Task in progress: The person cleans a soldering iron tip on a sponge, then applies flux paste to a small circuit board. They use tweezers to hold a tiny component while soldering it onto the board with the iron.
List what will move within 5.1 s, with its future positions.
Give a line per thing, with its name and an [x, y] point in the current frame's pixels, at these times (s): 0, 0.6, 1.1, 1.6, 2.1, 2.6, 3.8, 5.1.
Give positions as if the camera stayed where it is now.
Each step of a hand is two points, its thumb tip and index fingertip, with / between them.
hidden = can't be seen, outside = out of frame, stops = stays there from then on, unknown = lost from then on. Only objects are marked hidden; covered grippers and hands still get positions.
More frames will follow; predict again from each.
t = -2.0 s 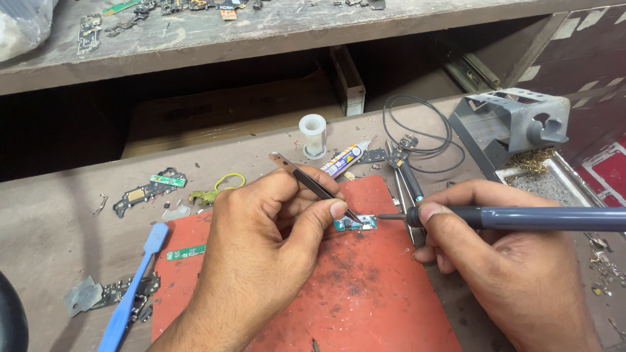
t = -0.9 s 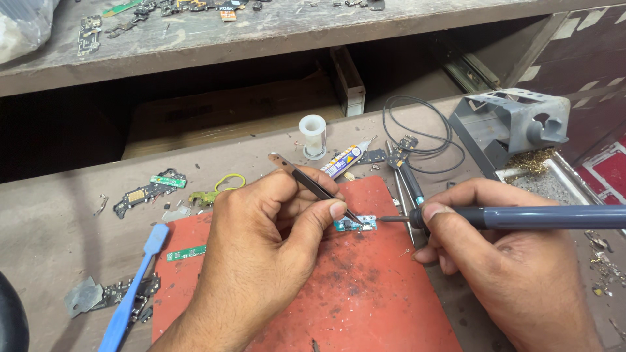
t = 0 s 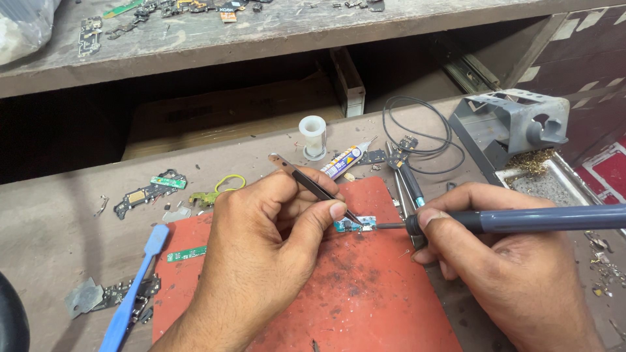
black and silver tweezers: [315, 189] [315, 188] [315, 187] [299, 175] [304, 180] stops
blue-gray soldering iron: [509, 220] [510, 220] [511, 221] [509, 223] [494, 229] stops
left hand: [333, 203]/[332, 205] [333, 204]/[332, 205] [333, 202]/[332, 204] [321, 195]/[320, 193] [325, 194]/[327, 196] [323, 195]/[325, 197] stops
right hand: [428, 217]/[425, 217] [429, 217]/[426, 216] [429, 217]/[426, 213] [427, 218]/[423, 205] [412, 228]/[410, 213] [409, 226]/[409, 214] stops

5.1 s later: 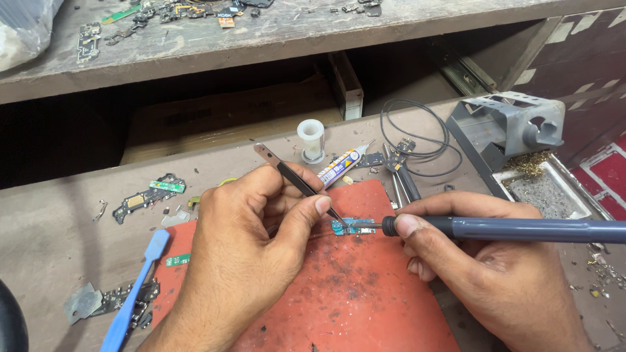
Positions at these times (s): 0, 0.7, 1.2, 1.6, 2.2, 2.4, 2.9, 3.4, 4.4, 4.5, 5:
black and silver tweezers: [300, 184] [301, 183] [301, 184] [301, 184] [276, 158] [257, 115] [299, 118] [307, 146] [320, 161] [318, 160] [324, 164]
blue-gray soldering iron: [487, 228] [489, 231] [488, 231] [489, 231] [512, 221] [515, 216] [528, 205] [554, 183] [545, 185] stops
white solder wire spool: [311, 141] [311, 141] [311, 141] [311, 141] [311, 141] [311, 141] [317, 130] [349, 150] [357, 168] [354, 168] [358, 172]
left hand: [318, 201]/[320, 201] [320, 200]/[322, 200] [320, 199]/[322, 199] [319, 200]/[321, 200] [303, 172]/[304, 156] [276, 140]/[289, 128] [317, 127]/[306, 102] [345, 159]/[351, 109] [351, 175]/[362, 130] [350, 174]/[361, 129] [353, 179]/[364, 132]
right hand: [406, 226]/[406, 216] [407, 230]/[405, 220] [408, 230]/[406, 220] [408, 229]/[408, 221] [439, 205]/[431, 194] [435, 211]/[429, 189] [441, 201]/[435, 179] [500, 167]/[478, 179] [492, 171]/[472, 182] stops

